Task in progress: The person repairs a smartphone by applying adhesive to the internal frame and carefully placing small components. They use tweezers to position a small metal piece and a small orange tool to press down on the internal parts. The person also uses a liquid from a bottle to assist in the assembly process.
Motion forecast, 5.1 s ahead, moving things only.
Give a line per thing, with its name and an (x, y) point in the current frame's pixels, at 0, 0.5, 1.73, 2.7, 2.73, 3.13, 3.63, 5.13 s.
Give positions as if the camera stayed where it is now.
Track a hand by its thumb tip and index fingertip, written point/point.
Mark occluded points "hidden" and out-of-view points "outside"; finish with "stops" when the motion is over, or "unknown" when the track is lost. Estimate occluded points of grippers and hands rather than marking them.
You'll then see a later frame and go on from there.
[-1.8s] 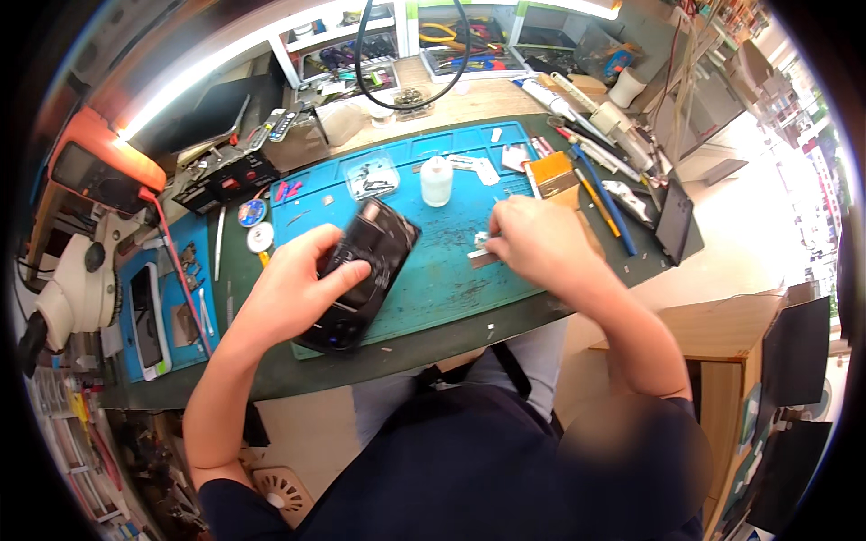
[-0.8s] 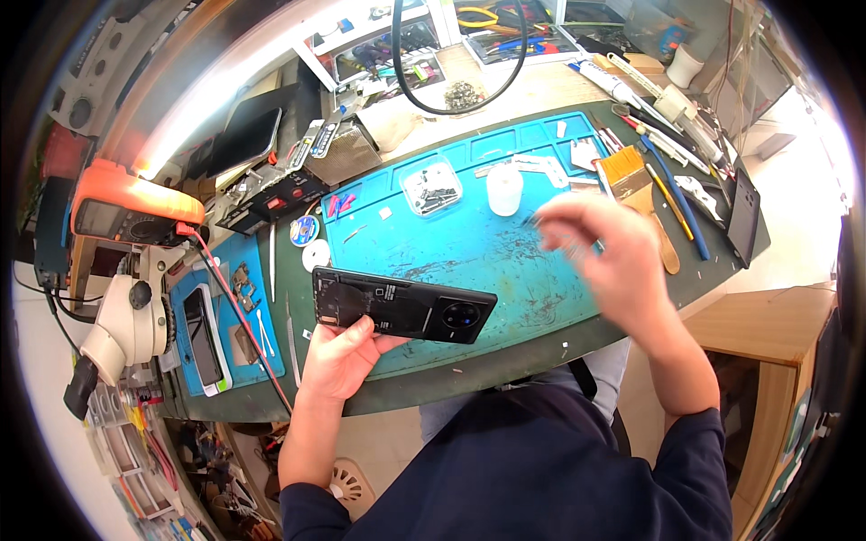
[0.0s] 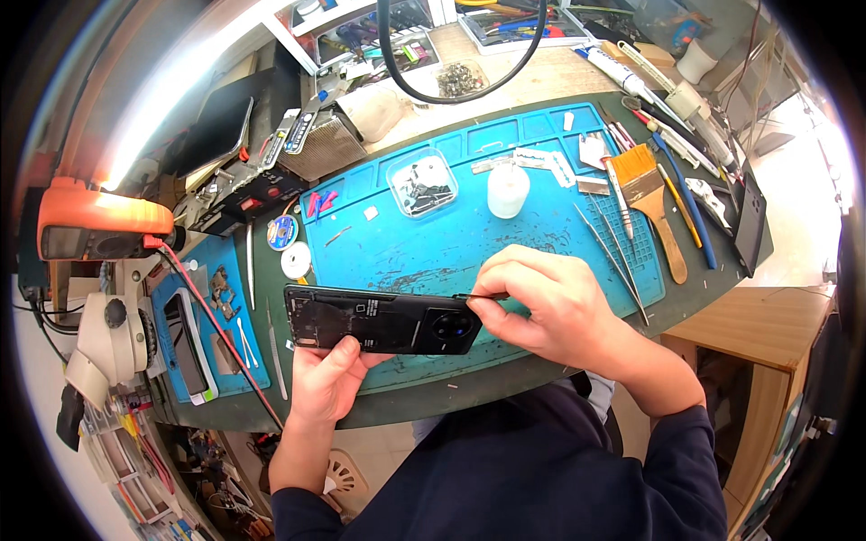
black smartphone with back cover off: (383, 321) (382, 321) (388, 317) (391, 306) (390, 306) (390, 307) (381, 303) (388, 316)
double-edge razor blade: (476, 296) (475, 297) (473, 289) (461, 268) (460, 268) (460, 268) (450, 261) (470, 285)
translucent white squeeze bottle: (507, 191) (507, 191) (507, 191) (499, 274) (498, 274) (495, 275) (522, 183) (491, 189)
left hand: (348, 342)/(356, 297) (347, 341)/(355, 297) (353, 339)/(361, 298) (345, 313)/(371, 290) (345, 312)/(371, 290) (348, 315)/(371, 291) (323, 310)/(355, 282) (356, 333)/(370, 293)
right hand: (479, 304)/(489, 296) (478, 303)/(490, 296) (467, 300)/(474, 285) (537, 288)/(502, 256) (537, 289)/(501, 256) (536, 290)/(500, 258) (521, 211)/(536, 154) (472, 295)/(490, 294)

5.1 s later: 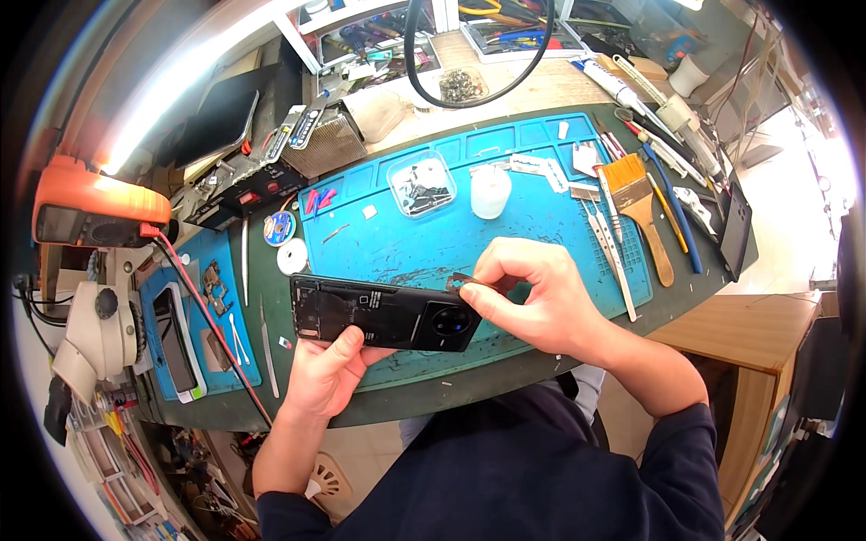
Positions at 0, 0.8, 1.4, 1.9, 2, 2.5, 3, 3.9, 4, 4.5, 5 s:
black smartphone with back cover off: (384, 314) (384, 308) (388, 312) (390, 311) (390, 313) (392, 309) (390, 313) (394, 307) (395, 302) (389, 296) (389, 297)
double-edge razor blade: (467, 283) (460, 287) (436, 285) (433, 274) (434, 276) (438, 276) (438, 283) (442, 271) (440, 263) (429, 251) (426, 252)
translucent white squeeze bottle: (490, 192) (490, 192) (490, 192) (490, 192) (490, 192) (490, 192) (490, 192) (490, 192) (490, 192) (488, 258) (480, 260)
left hand: (353, 329)/(366, 291) (352, 323)/(366, 287) (357, 328)/(367, 289) (360, 327)/(370, 286) (360, 328)/(370, 287) (361, 322)/(372, 288) (363, 329)/(372, 291) (361, 315)/(377, 286) (357, 309)/(377, 283) (345, 312)/(377, 284) (344, 310)/(376, 284)
right hand: (469, 293)/(485, 293) (458, 295)/(466, 290) (436, 294)/(445, 291) (432, 286)/(446, 287) (432, 287)/(446, 288) (444, 288)/(446, 282) (447, 295)/(453, 291) (476, 254)/(481, 209) (509, 210)/(528, 154) (516, 269)/(475, 242) (512, 269)/(456, 248)

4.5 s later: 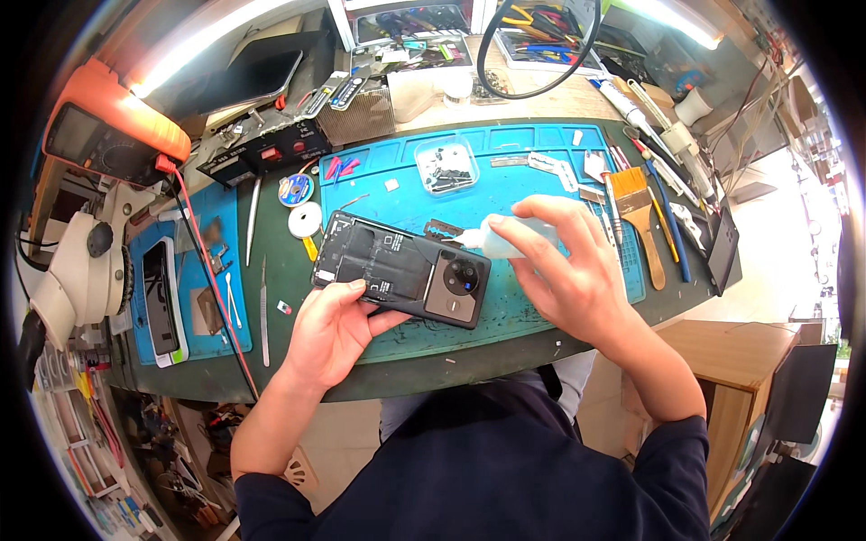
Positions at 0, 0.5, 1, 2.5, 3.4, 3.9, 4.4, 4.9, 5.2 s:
black smartphone with back cover off: (401, 269) (400, 270) (400, 271) (403, 285) (406, 289) (402, 289) stops
double-edge razor blade: (445, 230) (442, 231) (438, 227) (458, 255) (453, 259) (473, 272) stops
translucent white squeeze bottle: (506, 238) (498, 240) (552, 191) (522, 173) stops
left hand: (355, 279)/(388, 257) (354, 278)/(387, 257) (339, 271)/(375, 251) (375, 296)/(387, 257) (371, 298)/(383, 258) (366, 294)/(377, 259) stops
right hand: (528, 254)/(499, 220) (524, 254)/(480, 224) (541, 220)/(549, 161) (459, 266)/(471, 263) (456, 271)/(463, 274) (479, 281)/(492, 277) (478, 282)/(490, 282) stops

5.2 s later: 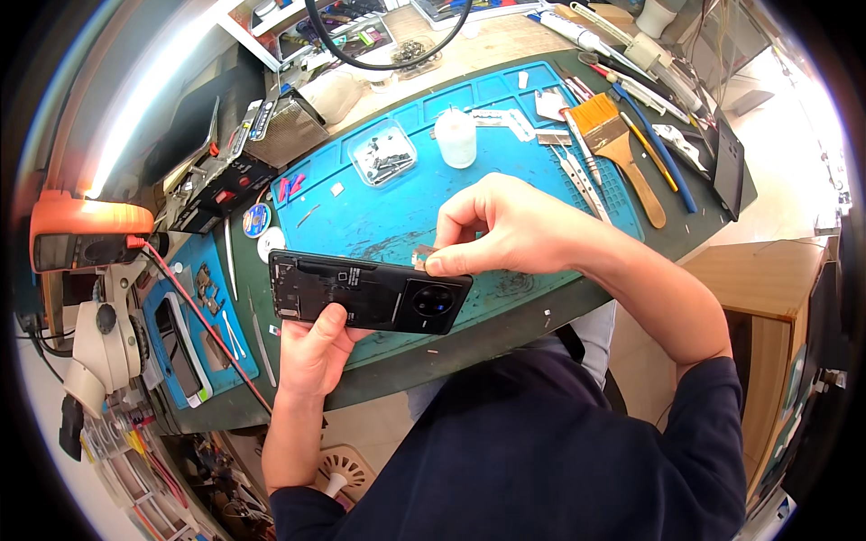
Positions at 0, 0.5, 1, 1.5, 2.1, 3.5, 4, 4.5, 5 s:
black smartphone with back cover off: (369, 292) (367, 290) (370, 287) (370, 297) (348, 289) (392, 290) (391, 292) (387, 290) (384, 288)
double-edge razor blade: (429, 257) (434, 258) (437, 253) (436, 269) (427, 244) (422, 283) (441, 280) stops
left hand: (332, 307)/(339, 264) (330, 303)/(339, 264) (330, 302)/(342, 264) (332, 310)/(341, 269) (318, 313)/(313, 254) (386, 294)/(376, 294) (386, 297)/(375, 295) (406, 306)/(408, 294) (405, 302)/(406, 291)
right hand: (433, 269)/(451, 268) (451, 266)/(462, 258) (444, 267)/(461, 259) (445, 290)/(461, 286) (421, 270)/(431, 263) (449, 296)/(466, 292) (445, 295)/(469, 286) (443, 293)/(468, 283) (440, 288)/(463, 278)

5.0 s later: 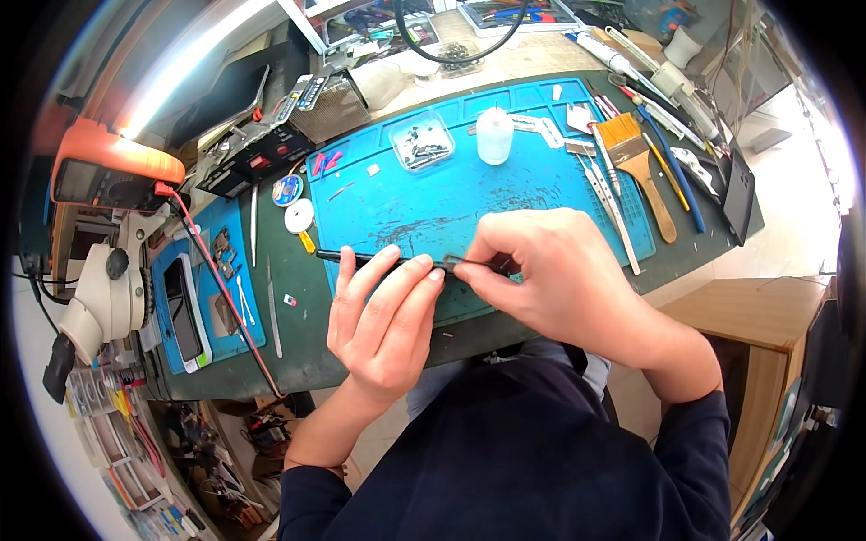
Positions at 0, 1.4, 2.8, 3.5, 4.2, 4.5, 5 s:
black smartphone with back cover off: (413, 264) (431, 263) (426, 287) (388, 250) (403, 255) stops
double-edge razor blade: (461, 262) (523, 215) (530, 203) stops
small orange plastic pry card: (579, 118) (579, 118) (583, 108) (489, 231) (573, 208) (575, 202) (579, 189)
left hand: (429, 281)/(434, 269) (422, 259)/(416, 227) (392, 290)/(387, 273) (385, 264)/(387, 230) (366, 261)/(386, 233) (358, 261)/(371, 230) (343, 257)/(376, 225)
right hand: (468, 269)/(490, 262) (526, 233)/(531, 224) (594, 97)/(588, 96) (476, 244)/(473, 232) (574, 215)/(575, 194) (573, 186)/(579, 172) (542, 209)/(554, 194)

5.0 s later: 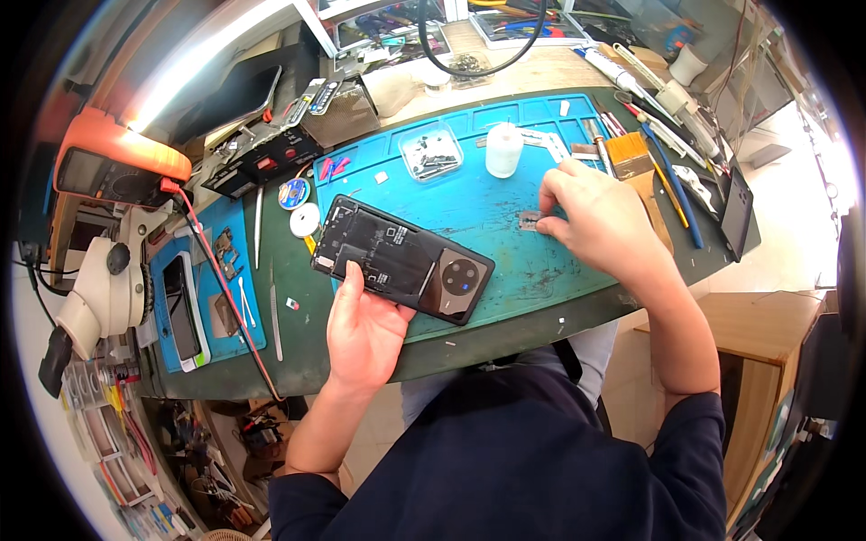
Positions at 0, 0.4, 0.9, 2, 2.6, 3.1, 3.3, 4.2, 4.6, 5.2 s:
black smartphone with back cover off: (402, 260) (402, 260) (394, 271) hidden (395, 275) (397, 278) (397, 276) (399, 267) (395, 272) (446, 261)
double-edge razor blade: (534, 222) (474, 226) (452, 244) (456, 252) (458, 252) (461, 256) (459, 251) (471, 279) (457, 284) (481, 242)
left hand: (349, 263)/(382, 233) (350, 266)/(384, 232) (390, 289)/(379, 235) unknown
right hand: (546, 222)/(558, 208) (490, 236)/(492, 222) (464, 255)/(475, 250) (469, 261)/(476, 257) (471, 261)/(478, 257) (470, 264)/(480, 261) (461, 261)/(472, 255) (464, 294)/(473, 283) (451, 294)/(446, 274) (487, 258)/(482, 230)

